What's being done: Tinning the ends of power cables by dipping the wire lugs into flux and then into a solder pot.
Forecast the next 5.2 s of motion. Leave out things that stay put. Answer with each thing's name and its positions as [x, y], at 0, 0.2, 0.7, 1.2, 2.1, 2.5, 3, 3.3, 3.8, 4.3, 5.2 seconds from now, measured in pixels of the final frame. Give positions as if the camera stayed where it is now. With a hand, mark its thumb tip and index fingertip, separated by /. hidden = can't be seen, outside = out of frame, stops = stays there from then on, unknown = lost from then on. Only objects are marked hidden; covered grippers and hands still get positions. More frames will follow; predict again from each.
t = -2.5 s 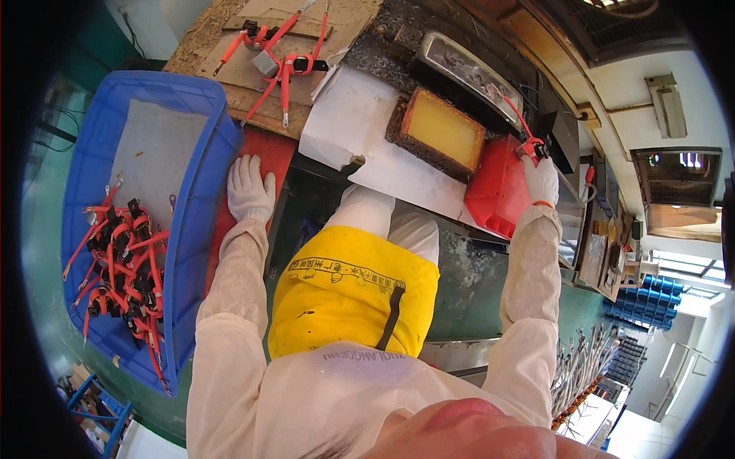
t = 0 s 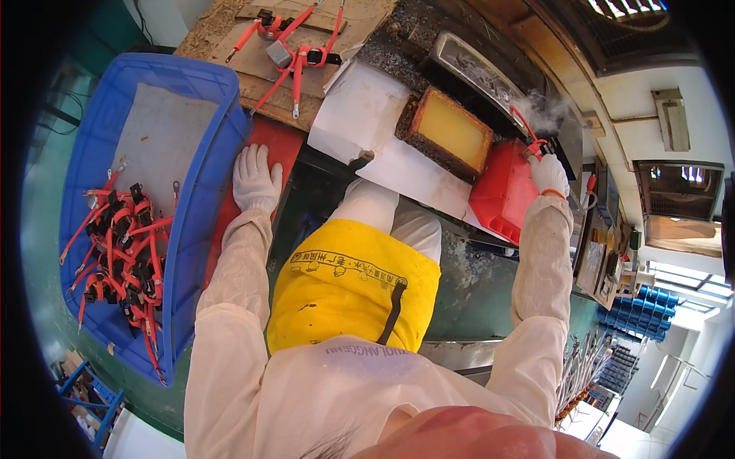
red cable assembly with metal ring and lugs: [537, 148] [537, 147] [538, 147] [537, 147] [553, 157] [561, 167] [554, 167] [540, 167] [532, 164] [534, 163] [538, 164]
right hand: [527, 153]/[544, 165] [527, 152]/[544, 165] [527, 153]/[543, 165] [527, 154]/[543, 166] [546, 166]/[563, 172] [554, 176]/[569, 183] [559, 180]/[552, 192] [544, 179]/[535, 189] [535, 175]/[530, 187] [530, 171]/[524, 179] [535, 172]/[522, 180]

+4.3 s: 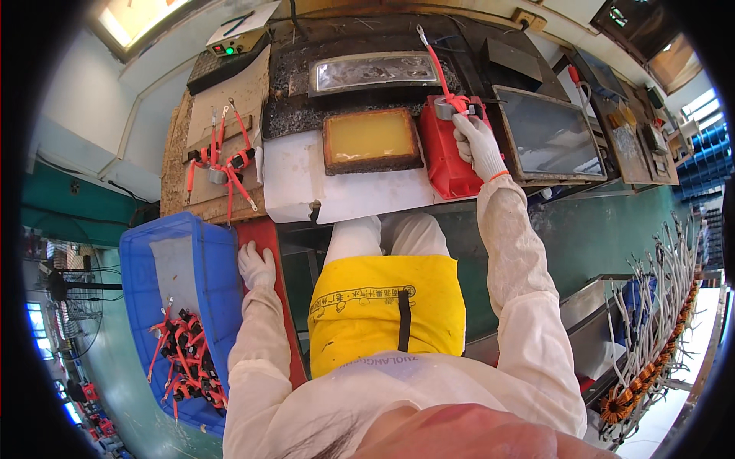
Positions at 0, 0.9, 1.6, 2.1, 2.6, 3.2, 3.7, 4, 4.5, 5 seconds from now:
red cable assembly with metal ring and lugs: [454, 108] [463, 104] [258, 151] [244, 165] [240, 138] [253, 140] [246, 137] [239, 140] stops
left hand: [263, 249]/[250, 240] [450, 115]/[447, 103] [252, 163]/[248, 145] [236, 175]/[237, 162] [231, 149]/[232, 138] [246, 142]/[246, 134] [241, 148]/[239, 132] [244, 184]/[233, 162] [314, 271]/[310, 260] [364, 258]/[364, 251]
right hand: [459, 117]/[462, 128] [465, 115]/[462, 131] [476, 113]/[463, 112] [475, 115]/[464, 114] [477, 118]/[467, 116] [476, 118]/[468, 116] [476, 117]/[468, 114] [476, 118]/[469, 116] [452, 162]/[445, 155] [510, 281]/[509, 278]

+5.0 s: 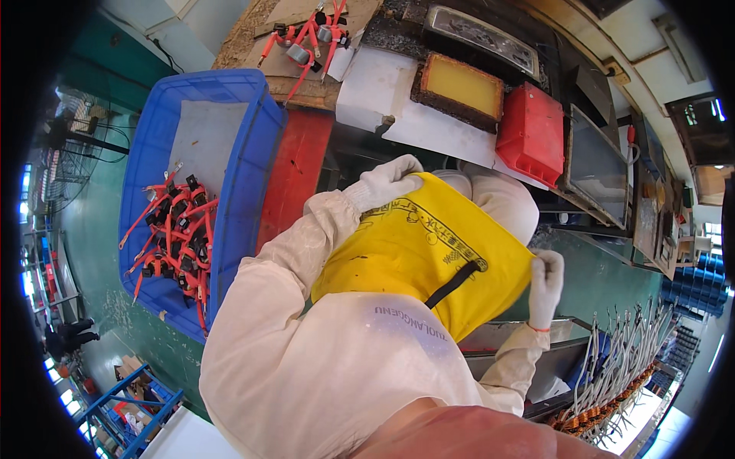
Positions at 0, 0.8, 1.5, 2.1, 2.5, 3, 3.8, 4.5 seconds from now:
red cable assembly with metal ring and lugs: hidden hidden hidden hidden [171, 202] [165, 182] [490, 134] [541, 104]
left hand: [420, 184]/[421, 178] [348, 150]/[336, 132] [253, 153]/[243, 144] [184, 193]/[171, 201] [179, 195]/[178, 207] [141, 195]/[153, 190] [393, 85]/[396, 82] [264, 111]/[249, 114]
right hand: [537, 259]/[538, 257] [543, 119]/[542, 124] [546, 110]/[543, 116] [544, 107]/[541, 112] [541, 107]/[540, 112] [539, 100]/[532, 101] [489, 169]/[484, 113] [528, 105]/[548, 97]

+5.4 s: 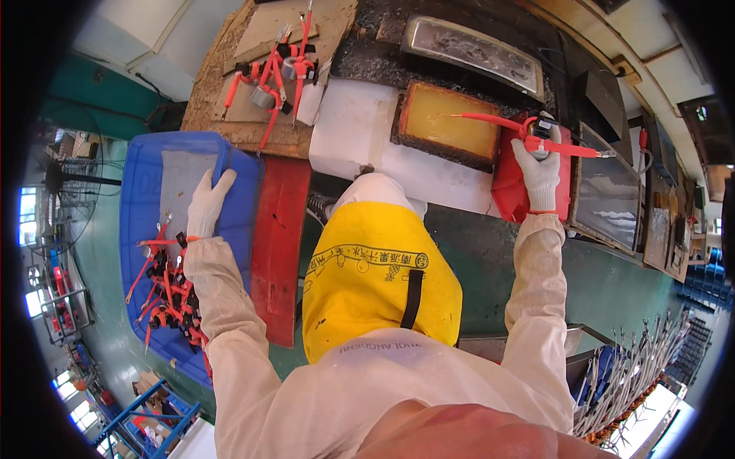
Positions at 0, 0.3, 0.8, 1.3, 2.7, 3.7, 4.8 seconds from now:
red cable assembly with metal ring and lugs: [537, 135] [561, 128] [563, 105] [558, 104] hidden [549, 100] [549, 100]
right hand: [514, 141]/[542, 116] [544, 121]/[565, 122] [542, 97]/[572, 106] [539, 94]/[572, 101] unknown

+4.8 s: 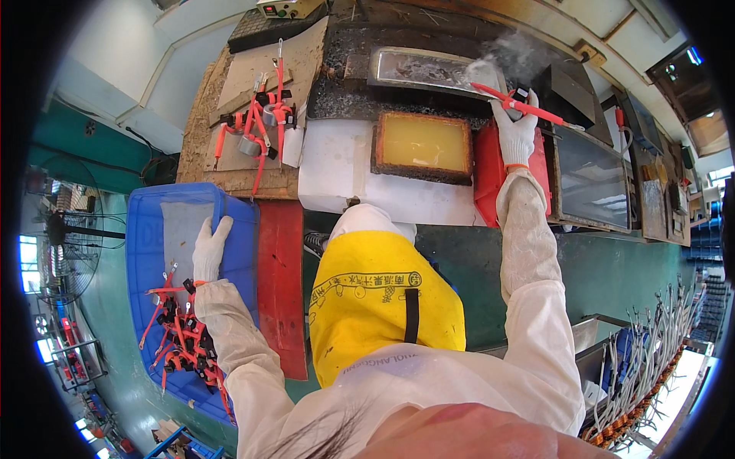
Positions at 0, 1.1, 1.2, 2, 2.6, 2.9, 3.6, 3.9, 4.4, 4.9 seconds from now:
red cable assembly with metal ring and lugs: [514, 103] [515, 102] [514, 102] [525, 104] [527, 106] [529, 107] [546, 127] [571, 176] [539, 219] [488, 198]
left hand: [226, 218]/[217, 217] [226, 218]/[216, 217] [226, 219]/[216, 218] [227, 218]/[217, 216] [226, 219]/[216, 217] [227, 218]/[214, 217] [230, 215]/[220, 214] [225, 208]/[204, 201] [491, 236]/[498, 207] [473, 210]/[487, 189]
right hand: [493, 102]/[528, 93] [494, 102]/[531, 93] [494, 102]/[531, 94] [503, 98]/[539, 97] [506, 100]/[542, 101] [508, 99]/[544, 102] [540, 115]/[553, 122] [587, 166]/[580, 164] [568, 215]/[530, 202] [519, 189]/[485, 178]

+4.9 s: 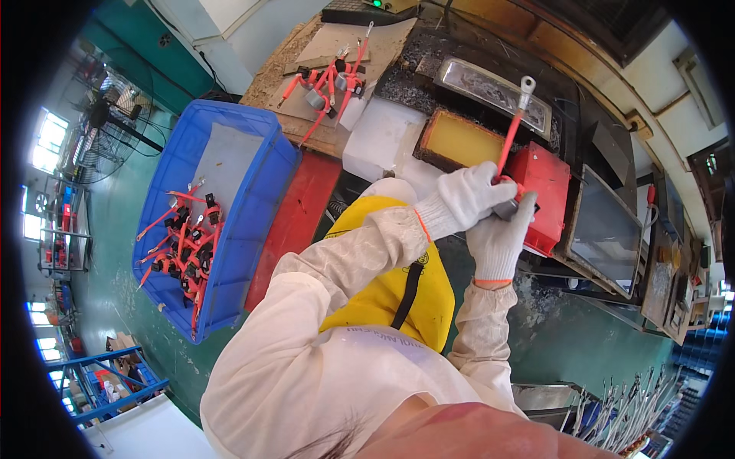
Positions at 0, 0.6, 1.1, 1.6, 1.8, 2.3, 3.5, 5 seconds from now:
red cable assembly with metal ring and lugs: [508, 197] [384, 83] [324, 83] [314, 83] stops
red cable assembly with metal ring and lugs: hidden hidden hidden hidden hidden hidden [214, 212] [402, 145]
left hand: [492, 206]/[509, 190] [382, 97]/[387, 74] [320, 99]/[330, 79] [317, 93]/[320, 72] [319, 99]/[315, 71] [297, 147]/[290, 122] [223, 212]/[216, 220] [376, 179]/[383, 176]
right hand: [537, 200]/[510, 181] [473, 162]/[460, 143] [544, 164]/[539, 157] stops

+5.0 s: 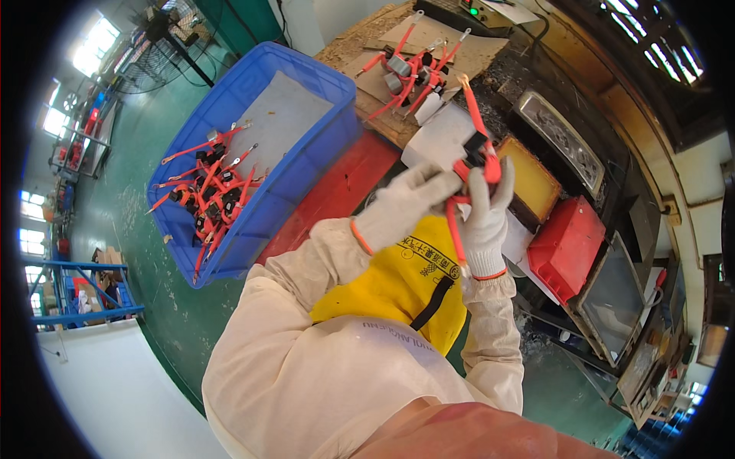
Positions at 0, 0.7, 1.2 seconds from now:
red cable assembly with metal ring and lugs: [480, 161] [595, 234] [587, 227]
left hand: [454, 185]/[457, 184] [368, 118]/[360, 108] [344, 116]/[333, 113]
right hand: [461, 199]/[480, 166] [591, 230]/[589, 236] [576, 227]/[589, 230]

